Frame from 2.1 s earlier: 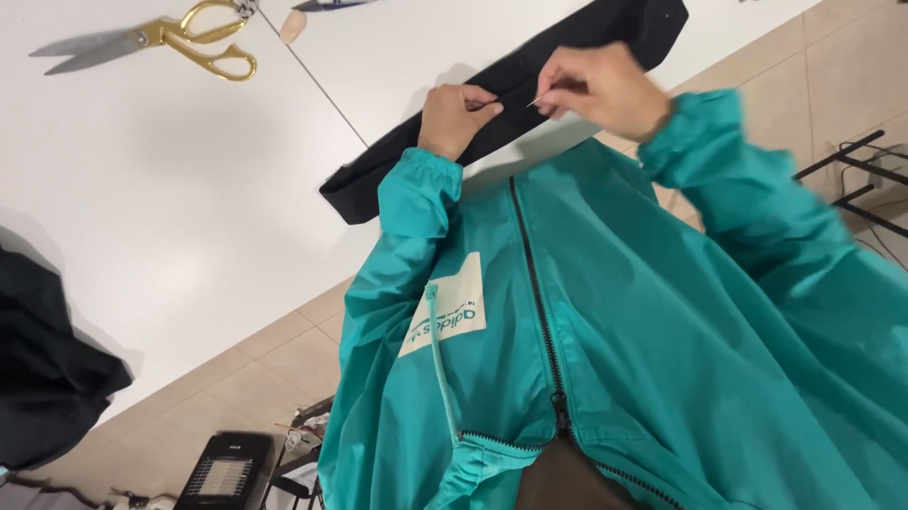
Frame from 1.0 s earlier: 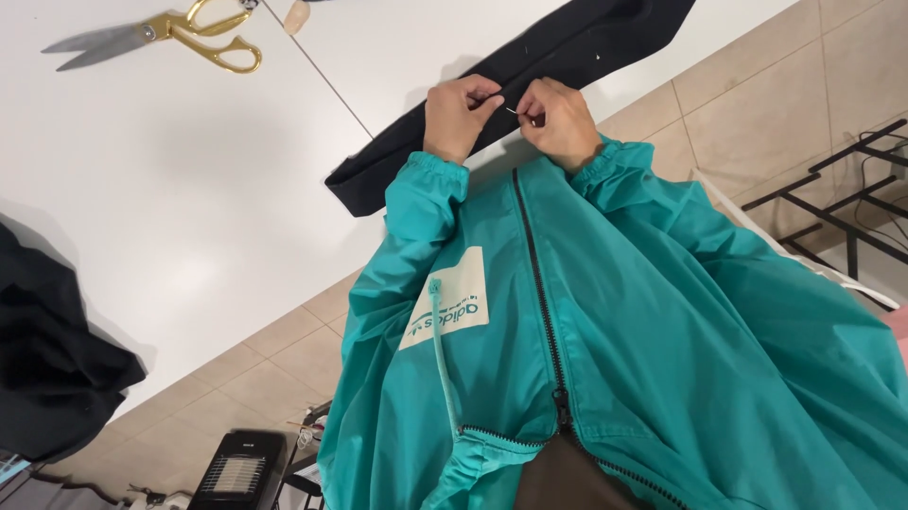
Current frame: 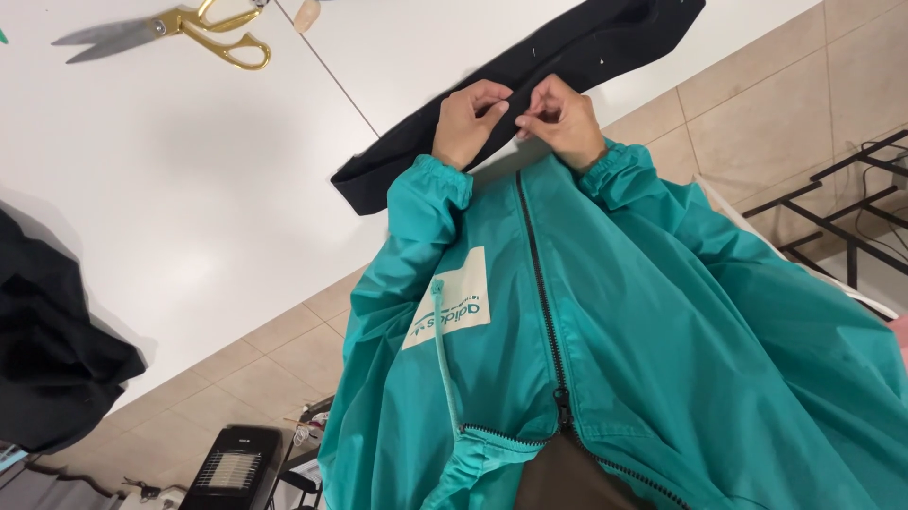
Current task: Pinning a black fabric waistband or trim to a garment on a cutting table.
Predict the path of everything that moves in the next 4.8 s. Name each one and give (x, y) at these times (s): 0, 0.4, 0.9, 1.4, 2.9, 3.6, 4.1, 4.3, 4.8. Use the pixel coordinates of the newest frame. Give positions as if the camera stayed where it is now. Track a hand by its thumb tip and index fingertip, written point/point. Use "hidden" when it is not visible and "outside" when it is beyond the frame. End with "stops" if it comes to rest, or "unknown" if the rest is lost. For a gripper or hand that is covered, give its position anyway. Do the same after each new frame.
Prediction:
black fabric waistband: (519, 85) (512, 89) (404, 290) (437, 115) (465, 113) stops
left hand: (504, 106)/(506, 95) (500, 113)/(499, 96) (281, 316)/(277, 293) (362, 192)/(347, 179) (482, 89)/(471, 88) (484, 87)/(473, 85) (487, 88)/(477, 87) (485, 91)/(476, 90) (481, 83)/(474, 80)
right hand: (519, 121)/(533, 110) (515, 115)/(525, 83) (536, 286)/(522, 247) (554, 50)/(563, 20) unknown

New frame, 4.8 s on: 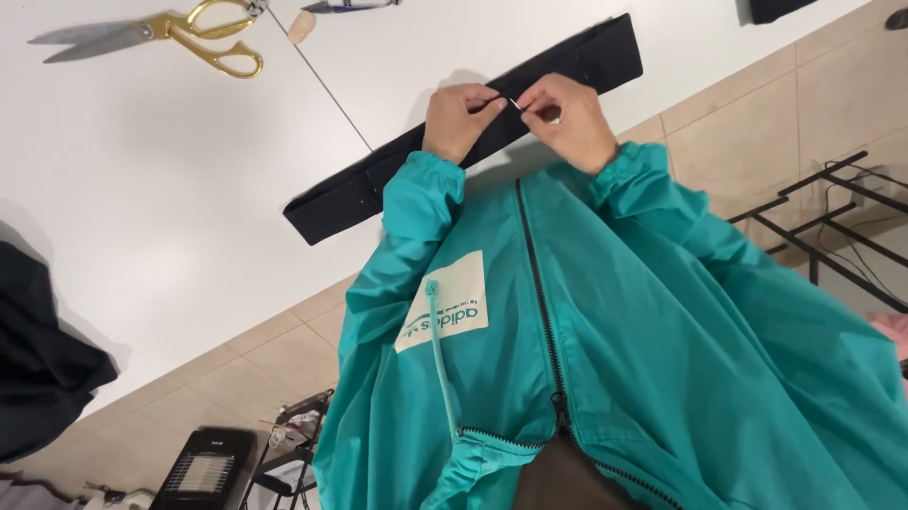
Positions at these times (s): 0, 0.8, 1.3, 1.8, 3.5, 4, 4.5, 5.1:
black fabric waistband: (482, 130) (492, 126) (494, 123) (492, 121) (505, 83) (498, 100) stops
sewing pin: (515, 103) (516, 116) (517, 129) (517, 128) hidden hidden hidden hidden
left hand: (503, 102)/(495, 98) (511, 105)/(504, 95) (498, 102)/(500, 91) (503, 107)/(507, 96) (483, 123)/(470, 101) (488, 115)/(477, 108) stops
right hand: (527, 103)/(527, 95) (520, 125)/(529, 116) (517, 121)/(534, 111) (518, 116)/(551, 117) outside (524, 73)/(521, 60) (532, 81)/(534, 77) (503, 115)/(503, 106)

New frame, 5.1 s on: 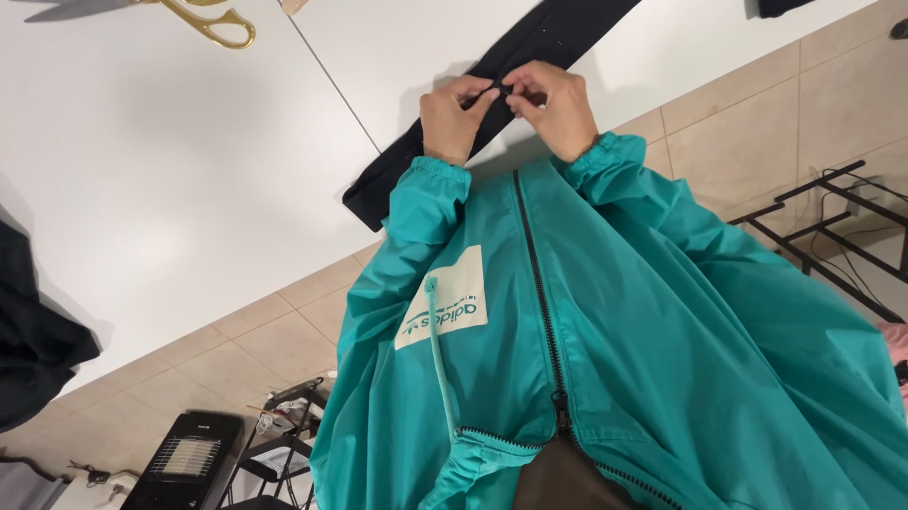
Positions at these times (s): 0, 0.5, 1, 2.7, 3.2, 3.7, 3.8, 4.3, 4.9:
black fabric waistband: (508, 74) (509, 75) (507, 75) (515, 77) (498, 96) (490, 84) (488, 85) (487, 85) (481, 93)
left hand: (495, 92)/(487, 83) (499, 94)/(492, 84) (504, 101)/(501, 88) (500, 92)/(492, 77) (474, 131)/(463, 116) (458, 134)/(454, 117) (462, 123)/(455, 113) (464, 123)/(451, 111) (470, 123)/(443, 117)

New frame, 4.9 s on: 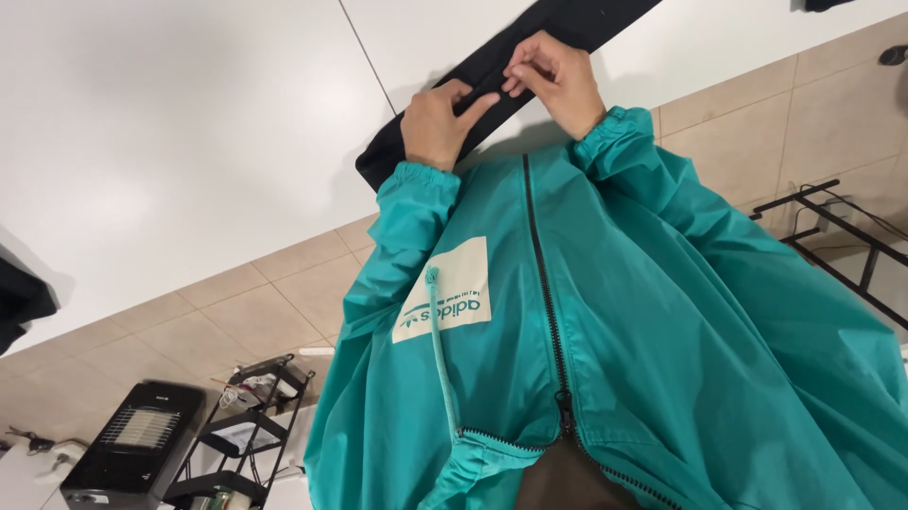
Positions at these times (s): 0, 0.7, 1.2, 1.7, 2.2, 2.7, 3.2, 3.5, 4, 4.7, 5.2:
black fabric waistband: (504, 71) (525, 53) (607, 29) (565, 58) (536, 68) (529, 139) (534, 96) (462, 116) (445, 108) stops
gold-handled fabric shears: outside outside outside outside outside outside outside outside outside outside (182, 9)
left hand: (490, 102)/(463, 93) (493, 88)/(486, 76) (499, 104)/(495, 93) (497, 113)/(495, 100) (491, 106)/(489, 82) (441, 181)/(440, 167) (184, 213)/(204, 194) (160, 225)/(198, 220) (270, 103)/(278, 117) outside outside
right hand: (516, 64)/(516, 60) (509, 106)/(514, 95) (515, 111)/(519, 102) (514, 124)/(536, 103) (531, 79)/(547, 58) (595, 103)/(591, 78) outside outside outside outside outside

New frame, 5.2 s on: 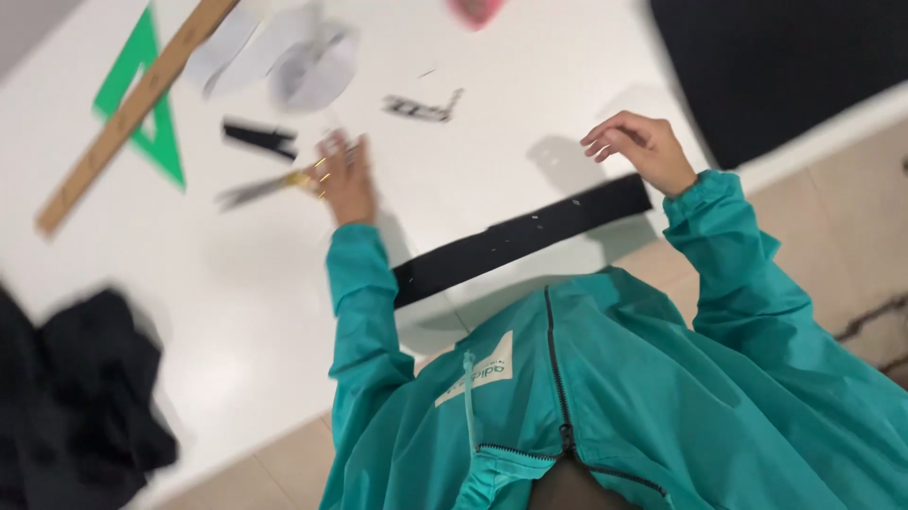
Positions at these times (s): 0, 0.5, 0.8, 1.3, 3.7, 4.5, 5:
black fabric garment: (780, 60) (780, 60) (780, 60) (726, 67) (554, 302) (537, 163) (497, 201)
gold-handled fabric shears: (295, 180) (206, 264) stops
left hand: (359, 172)/(357, 144) (521, 202)/(536, 173) (602, 241)/(617, 209) (611, 198)/(617, 173) (224, 327)/(239, 307) (521, 193)/(495, 166) (416, 255)/(392, 243)
right hand: (604, 133)/(591, 137) (898, 130)/(904, 117) outside outside unknown

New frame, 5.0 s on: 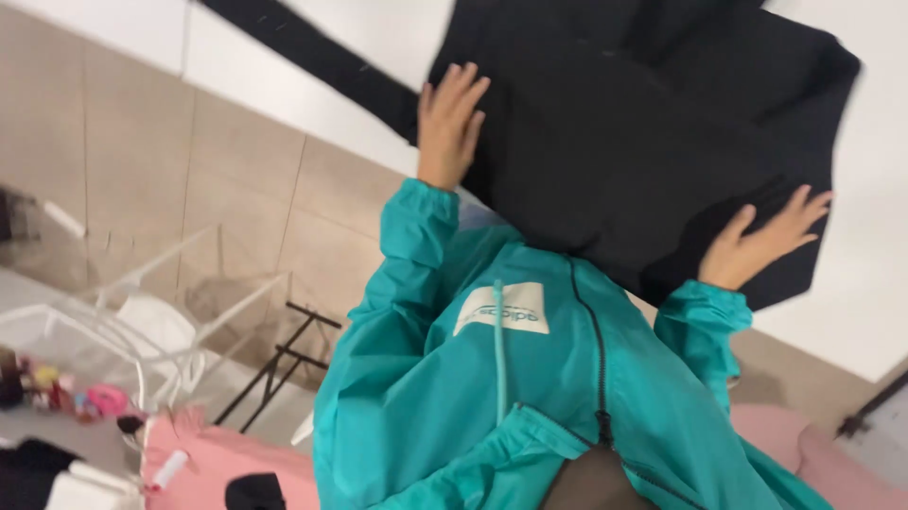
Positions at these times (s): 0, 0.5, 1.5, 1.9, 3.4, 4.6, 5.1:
black fabric waistband: (319, 54) (312, 103) (355, 12) (473, 44) (548, 27) (526, 104) (495, 98)
black fabric garment: (631, 142) (602, 172) (602, 172) (602, 172) (514, 129) (507, 137) (501, 127)
left hand: (469, 114)/(466, 77) (277, 80)/(264, 74) unknown
right hand: (738, 200)/(789, 183) (407, 145)/(402, 111) (572, 245)/(600, 222) (660, 170)/(671, 163) (671, 132)/(683, 107) (688, 190)/(712, 181) (507, 126)/(528, 105)

